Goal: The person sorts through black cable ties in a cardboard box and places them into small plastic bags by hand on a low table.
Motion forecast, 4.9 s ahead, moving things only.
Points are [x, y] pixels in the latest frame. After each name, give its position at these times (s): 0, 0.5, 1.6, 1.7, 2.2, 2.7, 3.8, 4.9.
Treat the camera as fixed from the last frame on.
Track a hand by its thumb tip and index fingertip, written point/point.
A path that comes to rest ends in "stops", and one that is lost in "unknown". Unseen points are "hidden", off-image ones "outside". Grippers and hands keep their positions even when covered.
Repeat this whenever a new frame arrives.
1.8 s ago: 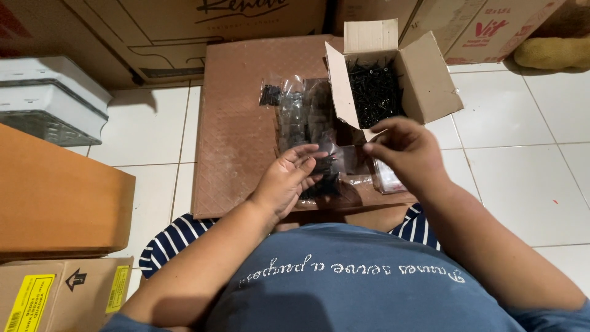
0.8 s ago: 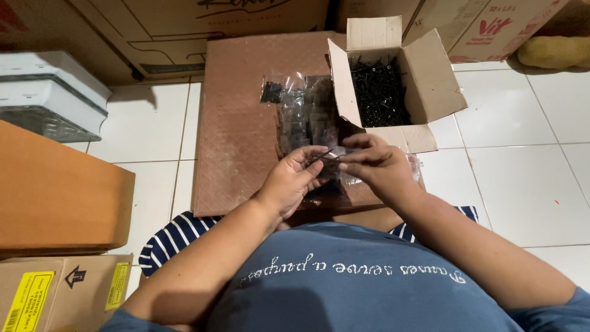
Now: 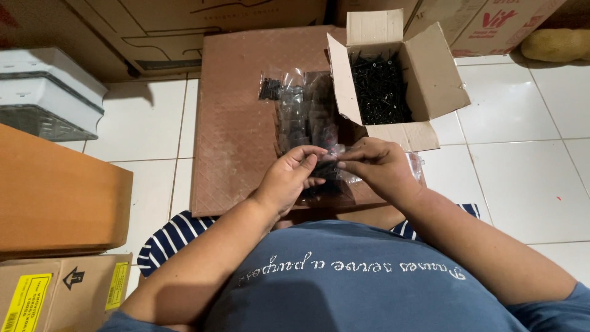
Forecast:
small clear plastic bag: [327, 162] [326, 163] [315, 156] [314, 156] [315, 154] [312, 152] [322, 156] [331, 161]
few thin black fasteners: hidden hidden hidden [377, 103] [381, 94] [390, 100] [381, 138] [341, 156]
left hand: [316, 154]/[325, 151] [317, 160]/[322, 146] [299, 153]/[302, 142] [298, 153]/[302, 141] [299, 151]/[302, 139] [294, 149]/[299, 137] [299, 151]/[305, 138] [319, 158]/[324, 143]
right hand: [338, 165]/[339, 155] [340, 166]/[342, 157] [377, 107]/[377, 105] [378, 110]/[379, 106] [384, 99]/[382, 93] [389, 101]/[391, 91] [378, 144]/[388, 136] [349, 159]/[356, 152]

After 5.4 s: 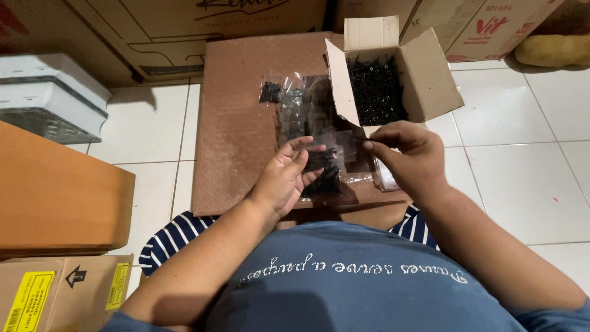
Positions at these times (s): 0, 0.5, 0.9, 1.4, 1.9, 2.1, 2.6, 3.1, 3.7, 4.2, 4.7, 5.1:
small clear plastic bag: [326, 154] [331, 158] [329, 160] [330, 160] [332, 160] [331, 163] [329, 158] [316, 155] stops
few thin black fasteners: [362, 140] [344, 157] [338, 156] [339, 155] [343, 154] [339, 160] hidden hidden hidden hidden hidden hidden
left hand: [304, 150]/[310, 138] [316, 158]/[319, 145] [316, 158]/[318, 145] [316, 158]/[318, 146] [318, 158]/[318, 146] [322, 160]/[321, 145] [314, 157]/[315, 143] [302, 153]/[301, 140] stops
right hand: [366, 145]/[373, 134] [355, 160]/[359, 148] [348, 160]/[352, 152] [355, 159]/[351, 150] [362, 154]/[358, 152] [354, 162]/[354, 159] [354, 155]/[357, 150] [380, 115]/[387, 107] [386, 113]/[387, 109] [379, 115]/[386, 105] [377, 112]/[378, 102] [377, 106]/[375, 101]

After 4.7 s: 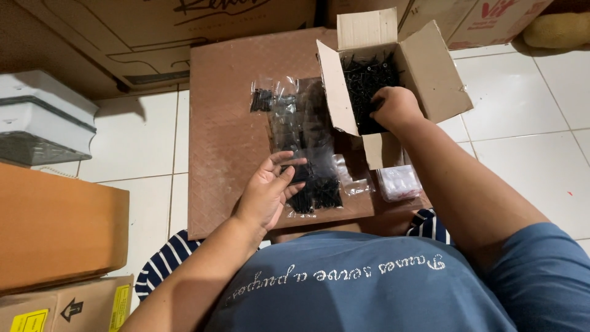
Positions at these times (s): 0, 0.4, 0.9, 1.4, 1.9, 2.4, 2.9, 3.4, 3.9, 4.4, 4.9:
small clear plastic bag: [306, 168] [305, 169] [305, 168] [304, 168] [308, 169] [316, 174] [327, 175] [329, 175] [327, 179] [319, 171] [318, 172]
few thin black fasteners: hidden hidden hidden [375, 101] [389, 106] [372, 144] [350, 155] [346, 164] [332, 172] [366, 164] [374, 156]
left hand: [292, 168]/[290, 154] [292, 168]/[290, 154] [291, 168]/[289, 154] [290, 169]/[288, 154] [294, 170]/[291, 155] [297, 175]/[296, 158] [312, 176]/[310, 159] [315, 175]/[314, 161] [318, 175]/[317, 161] [302, 171]/[301, 159] [301, 172]/[300, 159]
right hand: [373, 113]/[374, 102] [373, 108]/[370, 102] [369, 113]/[365, 105] [374, 105]/[373, 99] [394, 105]/[389, 90] [372, 149]/[376, 135] [360, 158]/[366, 150] [349, 165]/[356, 160] [335, 175]/[343, 166] [369, 165]/[365, 161] [374, 153]/[382, 143]

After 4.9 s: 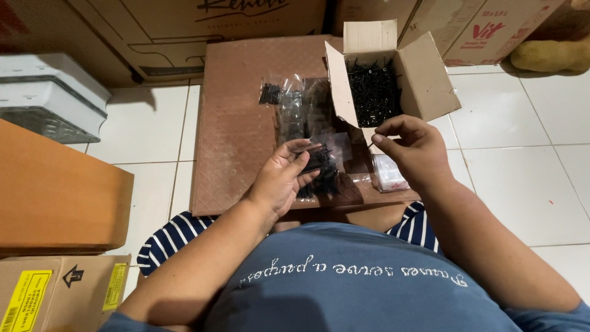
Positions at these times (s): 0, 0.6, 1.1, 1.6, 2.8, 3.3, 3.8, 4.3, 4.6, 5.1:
small clear plastic bag: [322, 154] [332, 159] [329, 161] [309, 155] [305, 157] [306, 158] [306, 155] [309, 155] [316, 156] [328, 158]
few thin black fasteners: [372, 142] [345, 152] [333, 151] hidden hidden hidden hidden hidden hidden hidden
few thin black fasteners: hidden hidden hidden hidden hidden [377, 117] [377, 108] [377, 132] [366, 143] [354, 140]
left hand: [307, 153]/[306, 142] [321, 156]/[320, 146] [319, 156]/[321, 147] [296, 147]/[298, 141] [290, 152]/[292, 145] [292, 152]/[294, 145] [288, 149]/[290, 143] [293, 150]/[296, 142] [299, 151]/[302, 143] [312, 151]/[317, 146]
right hand: [373, 139]/[380, 131] [341, 151]/[353, 149] [340, 159]/[339, 147] [388, 113]/[385, 103] [391, 118]/[390, 113] [380, 122]/[375, 115] [383, 113]/[383, 105] [385, 133]/[390, 119] [368, 154]/[377, 142] [367, 145]/[373, 138]

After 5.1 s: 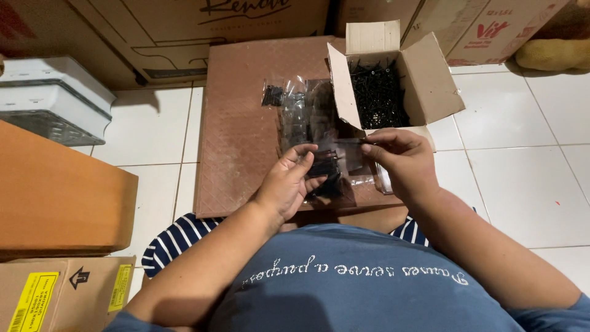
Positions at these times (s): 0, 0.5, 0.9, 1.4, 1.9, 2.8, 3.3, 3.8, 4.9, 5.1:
few thin black fasteners: [351, 142] [350, 146] [336, 155] [335, 154] [334, 153] [346, 150] [347, 154] [338, 153] hidden hidden
left hand: [310, 154]/[315, 148] [319, 156]/[320, 150] [325, 159]/[323, 154] [324, 156]/[323, 154] [319, 154]/[319, 153] [308, 150]/[310, 151] [307, 150]/[311, 150] [324, 156]/[326, 151] [329, 180]/[330, 162] [332, 182]/[331, 162]
right hand: [364, 147]/[371, 140] [359, 151]/[365, 145] [342, 162]/[351, 151] [343, 157]/[350, 146] [343, 154]/[350, 144] [366, 156]/[361, 147] [365, 156]/[359, 147] [350, 153]/[364, 149] [345, 164]/[347, 158] [340, 176]/[340, 162]

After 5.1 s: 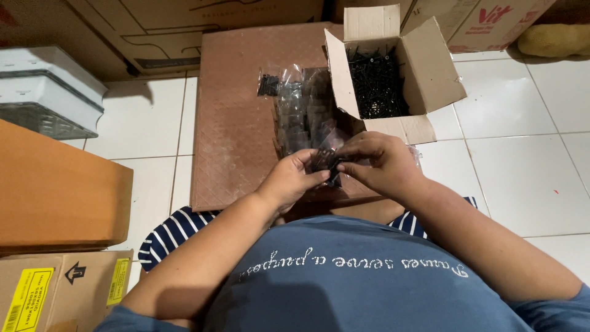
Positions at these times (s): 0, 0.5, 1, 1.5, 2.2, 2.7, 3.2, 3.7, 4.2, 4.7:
small clear plastic bag: [326, 162] [324, 162] [323, 170] [257, 119] [275, 116] [263, 105] stops
empty clear plastic bag: [358, 166] [358, 166] [358, 166] [358, 166] [358, 166] [380, 179] [363, 207] [354, 187] [315, 210] [321, 233]
left hand: [329, 174]/[328, 154] [329, 171]/[329, 155] [329, 179]/[331, 162] [258, 118]/[257, 109] [270, 113]/[265, 107] [271, 125]/[270, 116] [278, 154]/[276, 142] [322, 198]/[318, 150] [312, 176]/[318, 165] [329, 190]/[332, 191]
right hand: [338, 168]/[337, 154] [337, 169]/[335, 160] [338, 173]/[337, 167] [408, 145]/[410, 139] [431, 199]/[427, 191] [369, 229]/[367, 191] [366, 222]/[369, 220] [363, 170]/[362, 156] [326, 196]/[335, 163] [332, 192]/[331, 182]

